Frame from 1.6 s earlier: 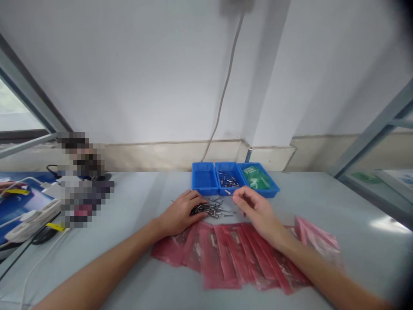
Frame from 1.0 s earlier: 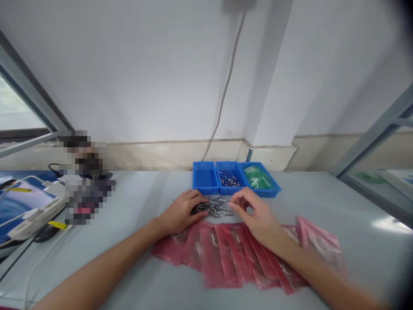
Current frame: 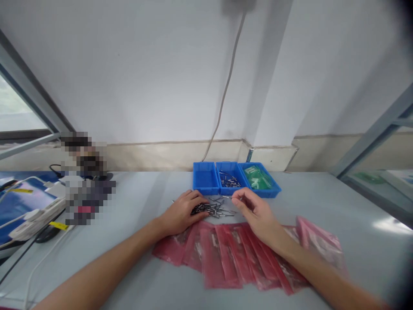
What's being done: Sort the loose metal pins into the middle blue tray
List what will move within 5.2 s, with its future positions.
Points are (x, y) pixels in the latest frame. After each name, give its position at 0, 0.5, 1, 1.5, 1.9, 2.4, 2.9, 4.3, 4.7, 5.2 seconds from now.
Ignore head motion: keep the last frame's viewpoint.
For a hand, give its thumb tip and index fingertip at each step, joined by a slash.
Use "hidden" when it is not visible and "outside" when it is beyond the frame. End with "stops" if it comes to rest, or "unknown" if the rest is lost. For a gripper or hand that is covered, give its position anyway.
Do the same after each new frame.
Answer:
thin black pin with silver tips: (232, 198) (236, 196) (238, 198) (242, 195) (245, 193) (234, 198) (228, 212) (234, 205) stops
right hand: (234, 197)/(234, 203) (236, 195)/(236, 204) (237, 192)/(238, 206) (236, 193)/(237, 199) (237, 189)/(243, 203) (232, 198)/(230, 197) (231, 211)/(231, 216) (233, 203)/(233, 209) (232, 203)/(229, 210) (233, 202)/(229, 205)

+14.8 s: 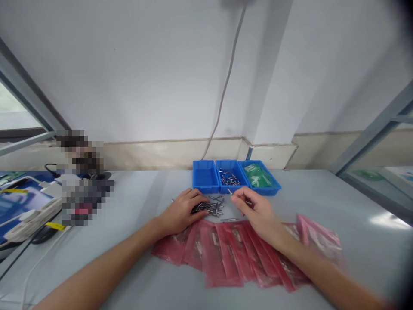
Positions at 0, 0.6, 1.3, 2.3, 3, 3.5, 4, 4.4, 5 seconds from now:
thin black pin with silver tips: (237, 196) (233, 194) (229, 210) (231, 198) stops
right hand: (232, 195)/(236, 204) (230, 195)/(228, 194) (226, 210)/(226, 214) (235, 196)/(236, 200) (234, 193)/(235, 199) (233, 193)/(232, 198) stops

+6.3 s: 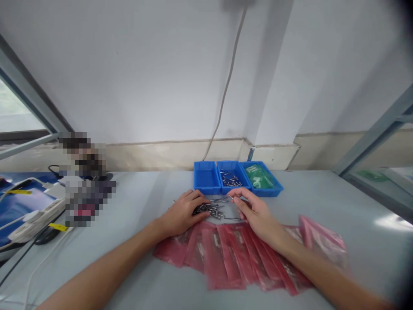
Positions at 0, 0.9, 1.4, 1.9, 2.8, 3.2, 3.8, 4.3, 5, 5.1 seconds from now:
right hand: (234, 195)/(229, 197) (232, 198)/(228, 199) (234, 195)/(231, 195) (235, 194)/(231, 195) (236, 194)/(230, 197) (235, 195)/(230, 197) (234, 193)/(232, 199) (234, 193)/(237, 205) (233, 197)/(234, 200) (232, 198)/(234, 200)

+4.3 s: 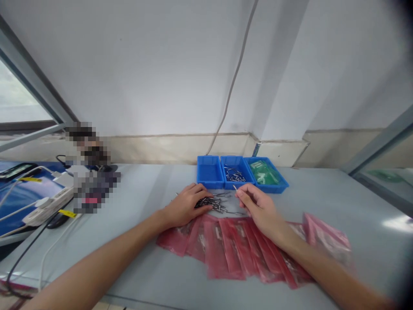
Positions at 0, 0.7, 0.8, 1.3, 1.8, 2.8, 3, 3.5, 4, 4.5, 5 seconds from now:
right hand: (237, 188)/(239, 200) (236, 192)/(237, 195) (235, 192)/(237, 195) (237, 190)/(234, 195) (233, 196)/(233, 200) (232, 197)/(233, 199) (233, 196)/(234, 200) (237, 191)/(233, 199) (234, 193)/(237, 197) (236, 191)/(235, 198) (238, 189)/(233, 197)

